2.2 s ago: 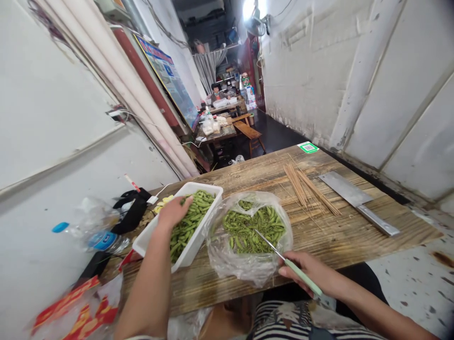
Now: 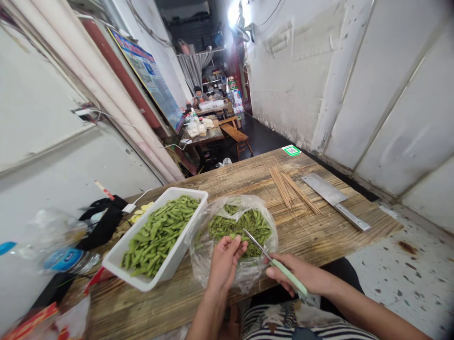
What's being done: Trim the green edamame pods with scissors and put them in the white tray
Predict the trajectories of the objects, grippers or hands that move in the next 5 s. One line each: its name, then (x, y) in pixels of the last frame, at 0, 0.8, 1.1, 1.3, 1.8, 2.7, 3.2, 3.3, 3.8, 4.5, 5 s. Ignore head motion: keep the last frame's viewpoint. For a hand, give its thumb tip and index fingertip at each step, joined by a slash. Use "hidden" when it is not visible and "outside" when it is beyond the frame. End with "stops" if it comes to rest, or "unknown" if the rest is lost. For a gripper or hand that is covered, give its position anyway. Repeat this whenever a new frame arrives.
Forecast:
small handful of green edamame pods: (237, 244) (209, 244) (214, 244) (218, 244) (229, 245) (232, 248) (232, 249) (232, 247) (231, 248) (230, 248) (228, 245)
left hand: (242, 237)/(235, 244) (213, 234)/(215, 234) (219, 249)/(215, 254) (218, 250)/(216, 255) (239, 242)/(240, 239) (246, 243)/(244, 247) (246, 244)/(243, 249) (243, 241)/(241, 246) (242, 239)/(242, 247) (235, 250)/(234, 251) (239, 242)/(239, 245)
right hand: (267, 271)/(267, 272) (266, 271)/(268, 272) (265, 273)/(268, 273) (266, 274)/(266, 272) (265, 277)/(266, 276) (262, 275)/(267, 279) (261, 276)/(269, 278) (262, 273)/(265, 274) (263, 270)/(266, 275) (264, 272)/(265, 272) (263, 279)/(266, 278)

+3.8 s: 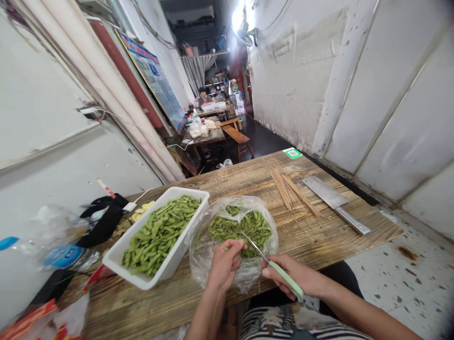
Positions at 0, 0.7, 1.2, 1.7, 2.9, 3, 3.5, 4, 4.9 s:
left hand: (243, 240)/(242, 248) (235, 251)/(234, 252) (240, 242)/(239, 245) (245, 245)/(243, 246) (225, 241)/(227, 240) (219, 240)/(221, 239) (176, 222)/(165, 214) (240, 250)/(239, 237) (247, 244)/(249, 249)
right hand: (263, 270)/(266, 276) (264, 272)/(265, 273) (264, 280)/(266, 279) (262, 277)/(270, 279) (262, 274)/(267, 277) (263, 273)/(268, 276) (263, 277)/(268, 278) stops

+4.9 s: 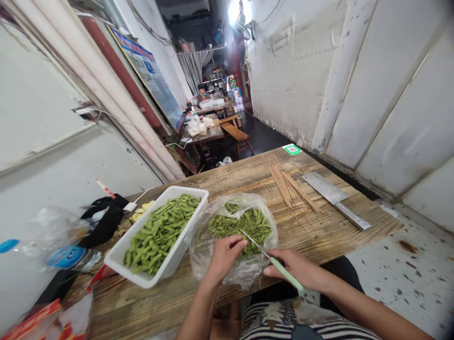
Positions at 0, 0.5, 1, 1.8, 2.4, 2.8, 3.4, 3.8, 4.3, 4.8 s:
left hand: (247, 241)/(249, 246) (243, 237)/(242, 234) (243, 235)/(243, 235) (238, 244)/(240, 246) (242, 233)/(242, 232) (246, 239)/(244, 236) (244, 236)/(241, 239) (245, 237)/(241, 242) (243, 236)/(243, 240) (234, 238)/(234, 236)

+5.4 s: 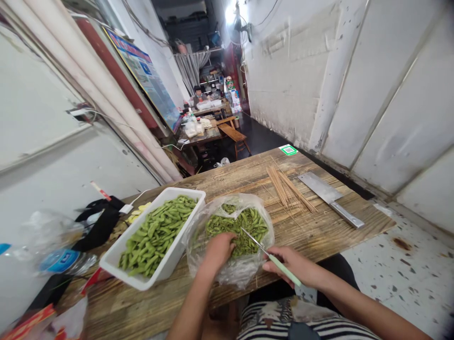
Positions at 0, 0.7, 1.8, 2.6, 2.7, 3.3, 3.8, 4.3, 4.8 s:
small handful of green edamame pods: (231, 245) (237, 244) (234, 234) (234, 238) (234, 238) (236, 246) (165, 229) hidden hidden
left hand: (234, 246)/(237, 241) (240, 247)/(243, 244) (235, 234)/(234, 230) (233, 233)/(237, 237) (233, 233)/(236, 240) (244, 241)/(245, 245) (176, 218)/(176, 215) (171, 206)/(168, 202) (240, 233)/(242, 231)

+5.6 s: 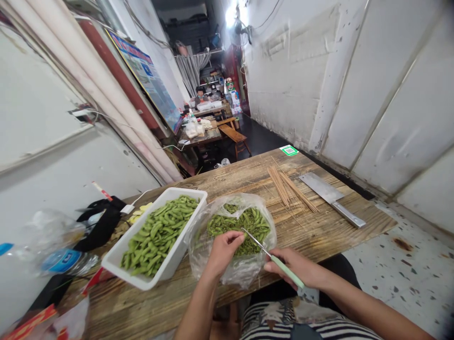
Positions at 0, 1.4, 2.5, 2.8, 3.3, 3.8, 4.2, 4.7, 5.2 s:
small handful of green edamame pods: (233, 239) (225, 237) (232, 240) (234, 241) (232, 239) (234, 243) (208, 239) hidden hidden
left hand: (245, 236)/(246, 235) (230, 234)/(231, 233) (244, 237)/(243, 241) (249, 240)/(245, 244) (242, 233)/(240, 235) (247, 237)/(244, 241) (219, 232)/(216, 234) (186, 212)/(186, 205) (238, 236)/(240, 235)

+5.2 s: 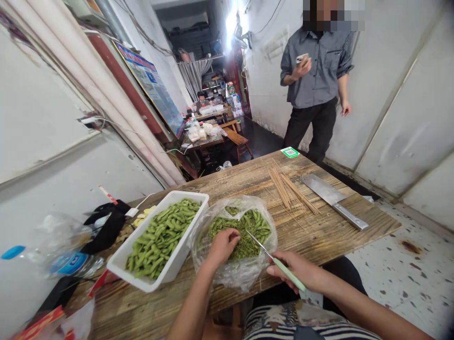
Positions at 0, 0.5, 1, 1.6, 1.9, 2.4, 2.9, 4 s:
left hand: (239, 238)/(241, 238) (244, 240)/(245, 238) (244, 243)/(244, 240) (239, 238)/(238, 236) (244, 242)/(242, 240) (244, 239)/(241, 239) (249, 243)/(251, 250) (238, 241)/(238, 238)

